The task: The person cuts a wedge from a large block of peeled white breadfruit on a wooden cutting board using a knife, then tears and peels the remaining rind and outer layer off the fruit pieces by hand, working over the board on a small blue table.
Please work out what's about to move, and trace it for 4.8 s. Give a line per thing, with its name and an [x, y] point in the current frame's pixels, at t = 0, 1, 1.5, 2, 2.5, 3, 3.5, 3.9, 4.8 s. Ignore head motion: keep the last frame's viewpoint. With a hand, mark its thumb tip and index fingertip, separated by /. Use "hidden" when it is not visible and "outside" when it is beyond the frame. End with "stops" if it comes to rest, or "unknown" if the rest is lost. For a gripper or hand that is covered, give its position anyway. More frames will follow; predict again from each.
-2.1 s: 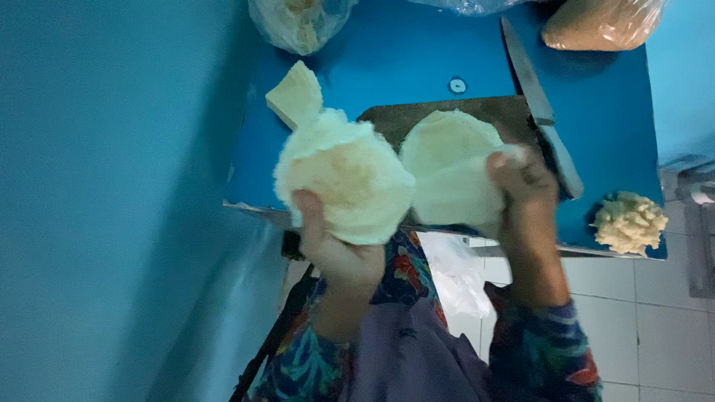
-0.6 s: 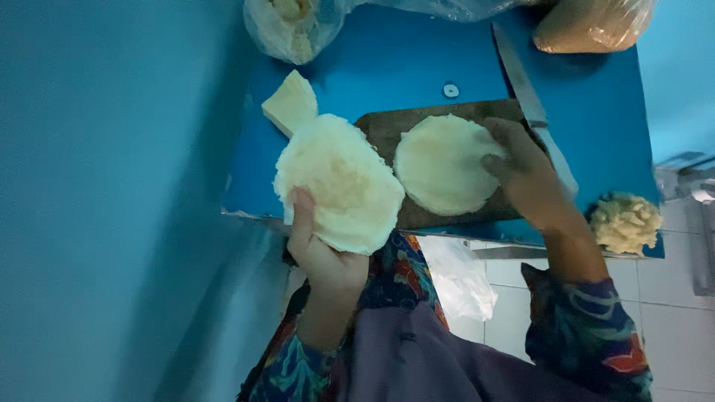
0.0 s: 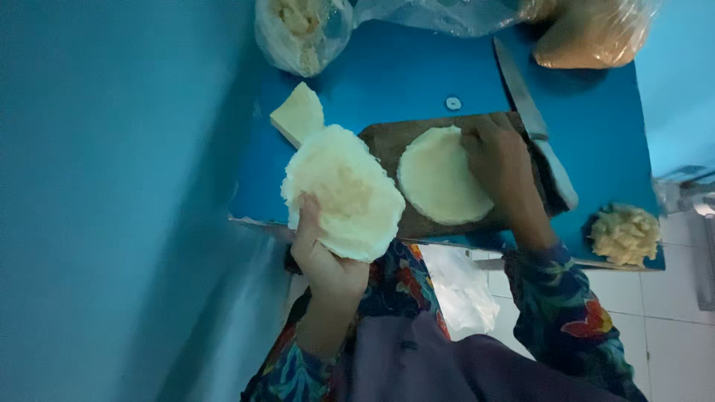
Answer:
stack of thin round pastry wrappers: [342, 193] [400, 196] [399, 193] [413, 214] [411, 214] [355, 225] [437, 249] [440, 248] [372, 206]
thin round pastry wrapper: hidden hidden hidden [437, 194] [435, 189] [509, 162] [448, 172] stops
left hand: [304, 201]/[319, 171] [397, 213]/[407, 186] [403, 208]/[401, 184] [408, 213]/[404, 182] [392, 203]/[392, 177] [308, 202]/[328, 177] [444, 230]/[437, 203] [436, 239]/[435, 226] [323, 187]/[345, 177]
right hand: [465, 142]/[463, 127] [430, 213]/[426, 208] [429, 234]/[431, 221] [449, 201]/[442, 198] [448, 191]/[450, 183] [528, 123]/[515, 113] [481, 149]/[474, 145] [484, 167]/[490, 147] [452, 215]/[450, 207]

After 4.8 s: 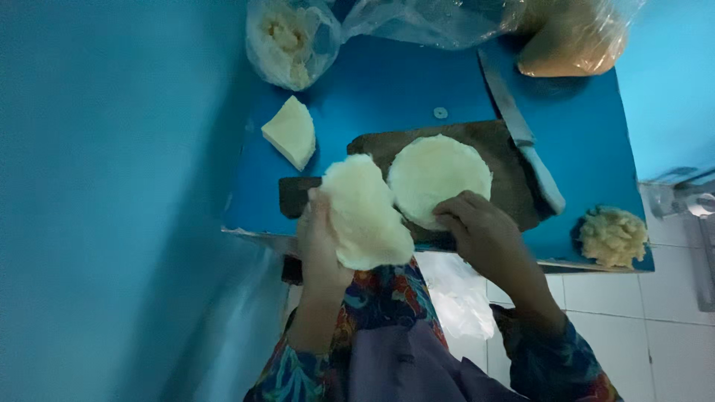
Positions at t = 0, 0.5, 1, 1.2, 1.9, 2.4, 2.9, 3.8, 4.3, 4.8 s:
stack of thin round pastry wrappers: [364, 214] [359, 205] [368, 203] [370, 206] [359, 203] [365, 161] [361, 176] [358, 221] [361, 238] [345, 246]
dark wooden cutting board: [438, 181] [438, 181] [438, 181] [438, 181] [438, 181] [438, 181] [438, 181] [435, 186] [436, 210] [435, 210]
left hand: [315, 197]/[337, 187] [308, 195]/[332, 179] [319, 196]/[341, 180] [323, 196]/[342, 179] [315, 192]/[333, 179] [329, 129]/[348, 136] [333, 134]/[353, 151] [353, 193]/[346, 186] [348, 216]/[348, 207] [326, 206]/[335, 204]
right hand: [443, 222]/[441, 214] [445, 221]/[442, 217] [454, 165]/[454, 142] [454, 150]/[451, 138] [457, 147]/[459, 135] [460, 193]/[461, 175] [460, 214]/[460, 189] [484, 217]/[514, 185] [488, 242]/[517, 222] [496, 232]/[526, 199]

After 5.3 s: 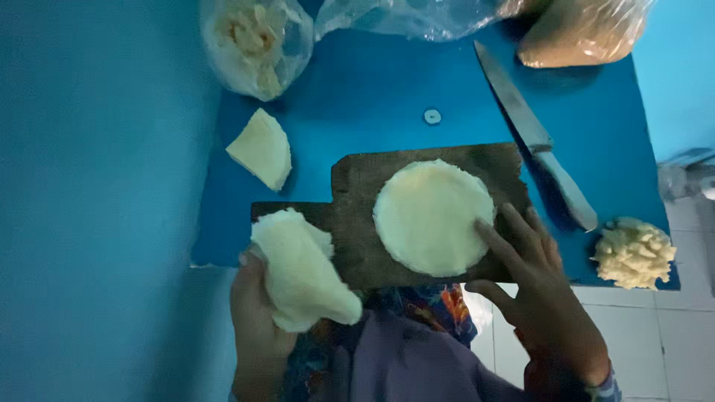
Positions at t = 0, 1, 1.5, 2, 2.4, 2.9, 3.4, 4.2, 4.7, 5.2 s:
stack of thin round pastry wrappers: [302, 271] [363, 198] [363, 204] [358, 211] [364, 219] [301, 234] [355, 248] [416, 285] [397, 282] [325, 223]
thin round pastry wrapper: hidden hidden hidden [404, 227] [415, 205] [482, 191] [418, 202] [422, 201] [423, 204] [424, 208]
left hand: [243, 252]/[281, 229] [343, 219]/[344, 184] [355, 223]/[343, 177] [362, 234]/[327, 197] [349, 226]/[318, 195] [258, 220]/[251, 194] [323, 213]/[324, 190] [404, 264]/[424, 244] [382, 256]/[399, 230] [283, 214]/[286, 190]
right hand: [470, 294]/[479, 226] [384, 248]/[388, 230] [392, 240]/[386, 240] [420, 217]/[419, 202] [433, 191]/[435, 191] [505, 146]/[508, 134] [460, 177]/[463, 168] [442, 160]/[437, 148] [455, 200]/[445, 179] [441, 246]/[436, 241]

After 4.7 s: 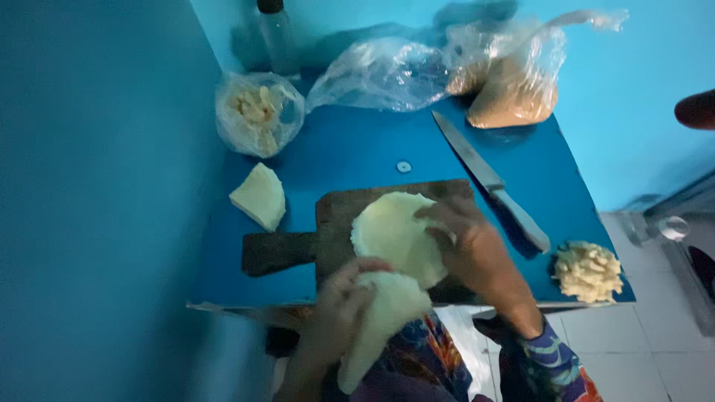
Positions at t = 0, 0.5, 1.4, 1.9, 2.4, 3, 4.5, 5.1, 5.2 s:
stack of thin round pastry wrappers: [385, 316] [316, 264] [363, 238] [360, 237] [363, 237] [369, 238] [310, 254] [367, 316] [383, 313]
thin round pastry wrapper: [402, 238] [403, 241] [412, 220] [412, 220] [412, 220] [412, 220] [412, 220] hidden hidden
thin round pastry wrapper: hidden hidden hidden hidden hidden [393, 266] [433, 223] [406, 231] [405, 233]
left hand: [370, 290]/[384, 267] [278, 253]/[280, 235] [351, 253]/[344, 222] [369, 257]/[338, 220] [377, 268]/[345, 221] [380, 270]/[358, 226] [248, 255]/[258, 231] [355, 277]/[370, 258] [369, 275]/[382, 260]
right hand: [430, 235]/[419, 216] [422, 277]/[418, 273] [386, 266]/[385, 259] [389, 272]/[385, 265] [396, 262]/[392, 269] [405, 253]/[400, 263] [483, 195]/[476, 184] [438, 205]/[430, 201] [437, 212]/[432, 210]

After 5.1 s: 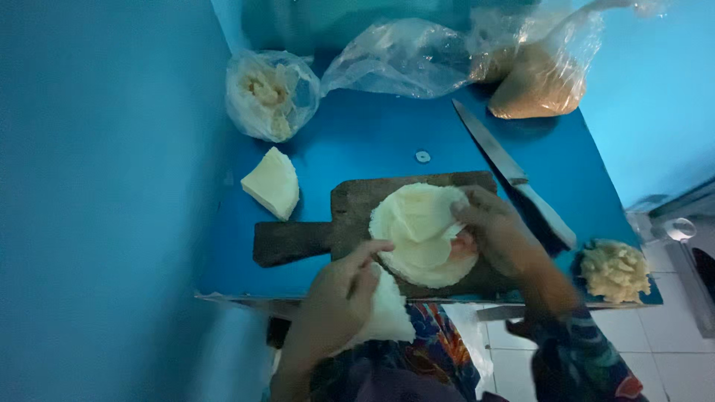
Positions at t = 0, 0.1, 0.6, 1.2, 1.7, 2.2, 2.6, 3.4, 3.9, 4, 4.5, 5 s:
stack of thin round pastry wrappers: [382, 310] [400, 307] [366, 297] [381, 292] [360, 274] [359, 292] [327, 251] [423, 226] [397, 219] [402, 217] [404, 219] [404, 223]
thin round pastry wrapper: [422, 223] [421, 225] [420, 230] [426, 233] [427, 233] [428, 233] [421, 234] [431, 216] [439, 204] stops
left hand: [370, 270]/[385, 250] [386, 268]/[399, 253] [368, 245]/[352, 207] [403, 254]/[399, 214] [382, 220]/[377, 208] [390, 230]/[385, 226] [298, 183]/[320, 186] [364, 213]/[391, 204] [386, 227]/[390, 209] [386, 228]/[389, 208] [402, 241]/[395, 206] [403, 226]/[395, 207]
right hand: [458, 197]/[448, 192] [455, 204]/[449, 202] [444, 208]/[436, 207] [426, 223]/[416, 222] [443, 193]/[436, 194] [439, 187]/[438, 185] [437, 220]/[434, 206] [439, 209]/[428, 184] [422, 248]/[429, 223] [419, 257]/[424, 237] [434, 239]/[436, 227] [436, 228]/[437, 214]

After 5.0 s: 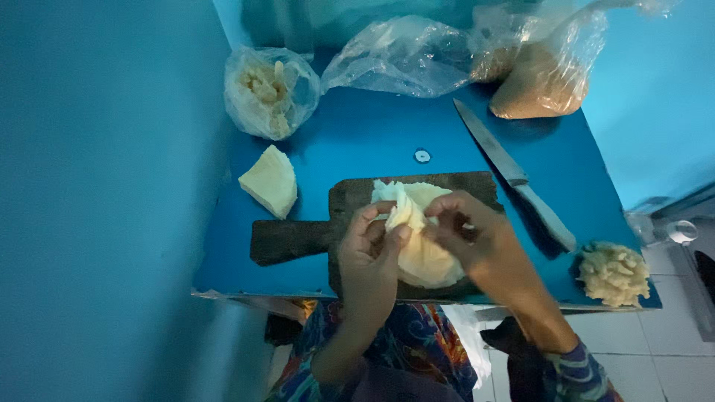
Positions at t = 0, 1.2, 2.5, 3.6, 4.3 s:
stack of thin round pastry wrappers: [402, 223] [341, 236] [398, 288] [321, 264] [396, 298]
thin round pastry wrapper: [422, 229] [477, 201] [422, 230] stops
left hand: [402, 227]/[394, 207] [288, 243]/[299, 213] [398, 273]/[391, 272] [320, 201]/[340, 190] [403, 267]/[404, 264]
right hand: [434, 229]/[436, 215] [510, 179]/[498, 172] [447, 209]/[445, 201] [440, 232]/[434, 220] [461, 212]/[450, 193]

